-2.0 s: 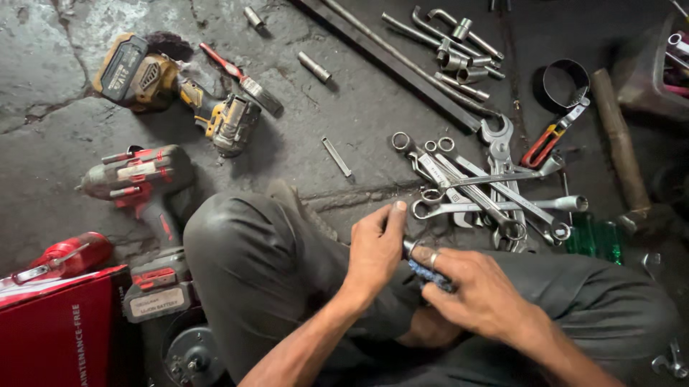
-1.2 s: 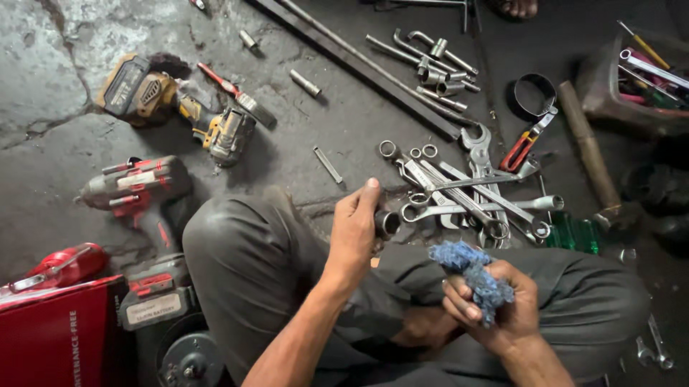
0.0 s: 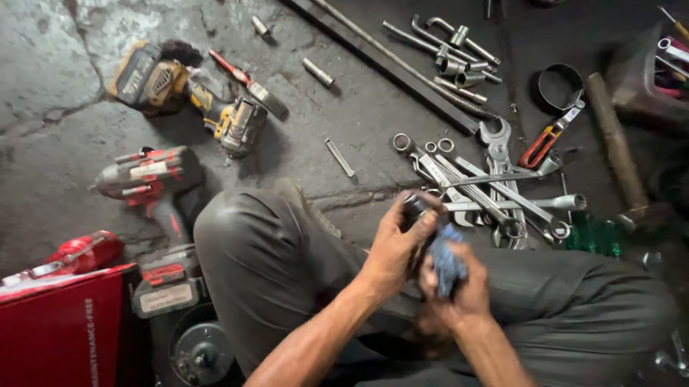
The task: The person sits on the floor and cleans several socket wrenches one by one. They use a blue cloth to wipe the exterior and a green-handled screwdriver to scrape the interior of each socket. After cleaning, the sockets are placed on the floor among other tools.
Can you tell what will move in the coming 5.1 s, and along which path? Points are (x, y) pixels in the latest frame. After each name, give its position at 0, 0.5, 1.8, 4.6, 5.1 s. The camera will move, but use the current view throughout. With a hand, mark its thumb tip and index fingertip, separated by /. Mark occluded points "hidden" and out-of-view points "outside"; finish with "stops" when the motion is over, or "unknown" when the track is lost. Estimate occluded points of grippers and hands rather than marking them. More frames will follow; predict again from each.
dark metal socket: (416, 210) (427, 241) (463, 293) hidden hidden
blue cloth: (447, 259) (460, 311) (527, 336) hidden hidden
left hand: (433, 218)/(431, 207) (457, 259)/(451, 246) (479, 307)/(484, 278) unknown
right hand: (457, 244)/(434, 253) (478, 300)/(457, 310) (535, 335)/(517, 304) outside/(686, 68) outside

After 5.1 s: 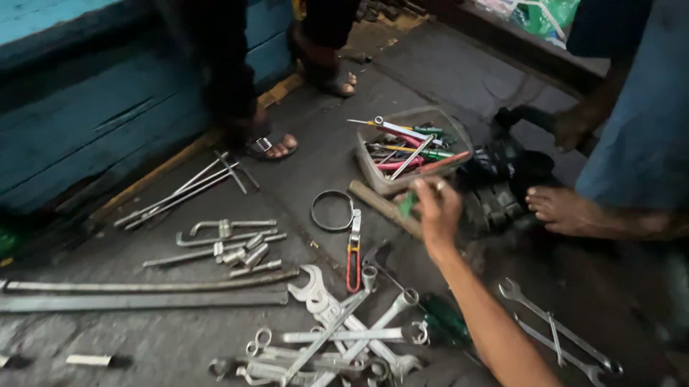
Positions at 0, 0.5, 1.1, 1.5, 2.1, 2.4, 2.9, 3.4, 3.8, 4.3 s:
small green-handled screwdriver: (409, 203) (364, 308) outside outside outside outside outside outside outside outside
right hand: (417, 180)/(410, 184) outside outside outside outside outside outside outside outside outside

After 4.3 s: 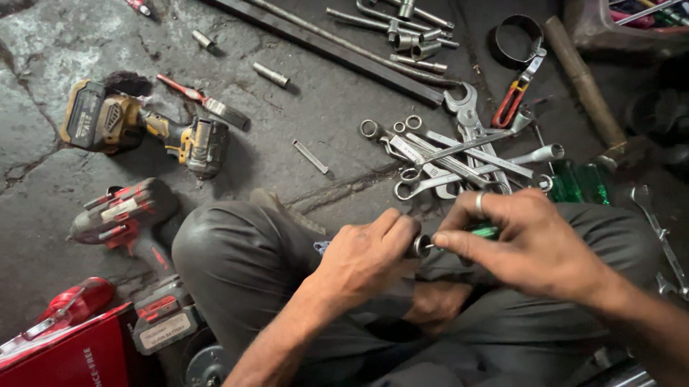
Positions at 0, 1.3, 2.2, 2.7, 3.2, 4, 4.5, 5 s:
dark metal socket: (420, 246) (414, 248) (411, 243) (414, 250) (416, 253) (416, 245) (397, 230) (362, 214)
blue cloth: (321, 247) (408, 296) (397, 307) (397, 312) (398, 315) (401, 304) (395, 289) (389, 271)
small green-handled screwdriver: (474, 235) (451, 253) (433, 247) (444, 253) (455, 256) (438, 248) (488, 272) (475, 272)
left hand: (415, 263)/(408, 232) (418, 271)/(419, 243) (418, 263)/(415, 250) (426, 269)/(423, 258) (428, 272)/(430, 257) (422, 265)/(419, 239) (392, 204)/(408, 217) (337, 194)/(373, 198)
right hand: (446, 243)/(448, 234) (449, 263)/(451, 246) (447, 273)/(448, 250) (468, 280)/(467, 258) (473, 278)/(475, 259) (460, 279)/(451, 251) (480, 275)/(476, 261) (390, 307)/(396, 299)

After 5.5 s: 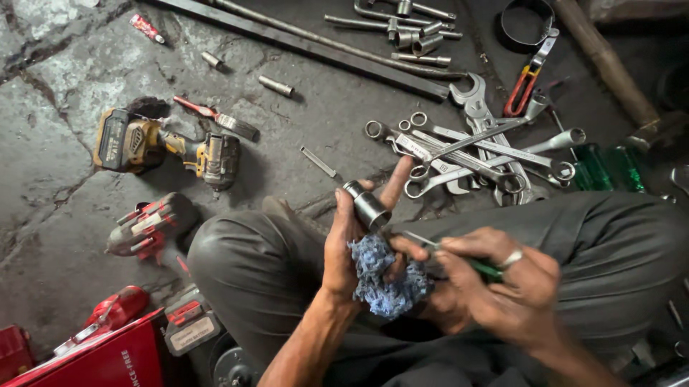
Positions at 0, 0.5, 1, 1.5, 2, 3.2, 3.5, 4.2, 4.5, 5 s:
dark metal socket: (367, 205) (378, 214) (388, 216) (397, 219) (409, 221) (400, 236) (402, 239) (396, 238) (376, 219) (408, 249)
blue cloth: (385, 279) (392, 283) (395, 282) (402, 286) (395, 283) (403, 290) (404, 290) (409, 294) (400, 287) (402, 295)
small green-handled screwdriver: (458, 257) (448, 257) (449, 255) (451, 253) (440, 233) (460, 259) (449, 256) (454, 255) (491, 245) (448, 256)
left hand: (333, 191)/(377, 182) (349, 197)/(388, 188) (360, 192)/(395, 192) (364, 193)/(409, 180) (399, 214)/(410, 215) (380, 216)/(407, 220) (385, 219)/(410, 224) (382, 245)/(408, 225) (389, 234)/(400, 221) (422, 250)/(410, 233)
right hand: (443, 261)/(452, 244) (422, 255)/(425, 236) (418, 258)/(421, 239) (434, 255)/(435, 237) (439, 243)/(448, 236) (452, 271)/(450, 252) (437, 261)/(442, 241) (446, 259)/(437, 249) (498, 250)/(487, 237) (463, 265)/(463, 249)

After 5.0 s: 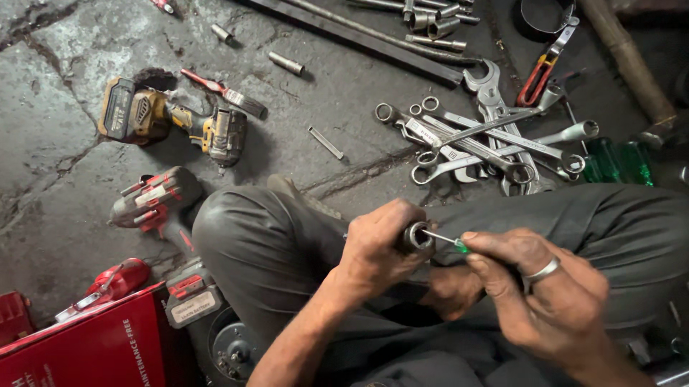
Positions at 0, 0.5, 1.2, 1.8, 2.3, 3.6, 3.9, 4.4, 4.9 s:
dark metal socket: (417, 238) (417, 239) (423, 241) (420, 249) (420, 260) (416, 263) (428, 273) (431, 267) (436, 258)
blue cloth: (409, 283) (410, 290) (409, 294) (400, 303) (395, 313) (391, 309) (399, 308) (406, 305) (412, 303)
small green-handled screwdriver: (460, 245) (455, 248) (451, 250) (456, 257) (460, 263) (441, 264) (460, 269) hidden hidden
left hand: (431, 239)/(420, 221) (434, 256)/(426, 231) (435, 261)/(428, 235) (432, 274)/(432, 255) (438, 293)/(433, 278) (429, 289)/(424, 268) (437, 294)/(433, 267) (449, 289)/(429, 257) (439, 278)/(435, 247)
right hand: (474, 255)/(476, 239) (469, 261)/(469, 240) (468, 263)/(465, 244) (474, 274)/(474, 250) (489, 279)/(474, 252) (490, 292)/(455, 254) (491, 278)/(474, 258) (479, 288)/(472, 268) (502, 282)/(469, 248)

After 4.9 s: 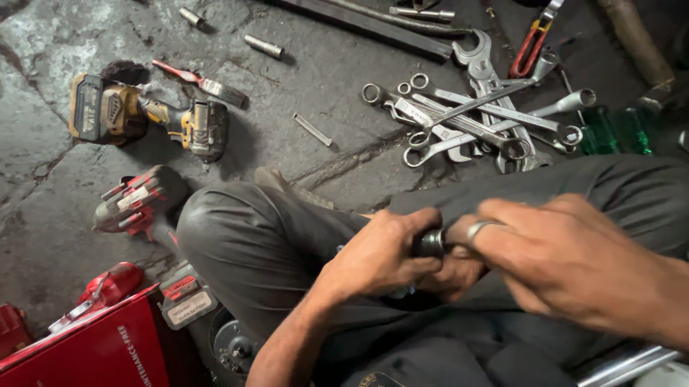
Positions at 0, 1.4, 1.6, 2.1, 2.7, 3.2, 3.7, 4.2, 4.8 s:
dark metal socket: (430, 243) (408, 213) (400, 199) (395, 183) (357, 112) (352, 117) (352, 117) (352, 117) hidden
blue cloth: (407, 290) (408, 282) (394, 278) (394, 265) (367, 160) (330, 195) (344, 200) (356, 204) (356, 204)
small green-handled screwdriver: hidden (501, 222) (507, 220) (510, 221) (538, 162) (540, 161) (511, 172) (541, 151) (526, 179)
left hand: (433, 263)/(428, 233) (437, 227)/(433, 223) (372, 180)/(416, 190) (378, 169)/(398, 161) (373, 110)/(343, 97) (360, 121)/(353, 115) (420, 145)/(403, 116) (371, 139)/(366, 145) (385, 55)/(380, 52)
right hand: (497, 265)/(461, 232) (532, 206)/(509, 209) (540, 204)/(515, 209) (539, 204)/(522, 208) (560, 158)/(549, 158) (558, 160)/(548, 156) (524, 168)/(512, 166) (556, 150)/(546, 148) (543, 180)/(530, 177)

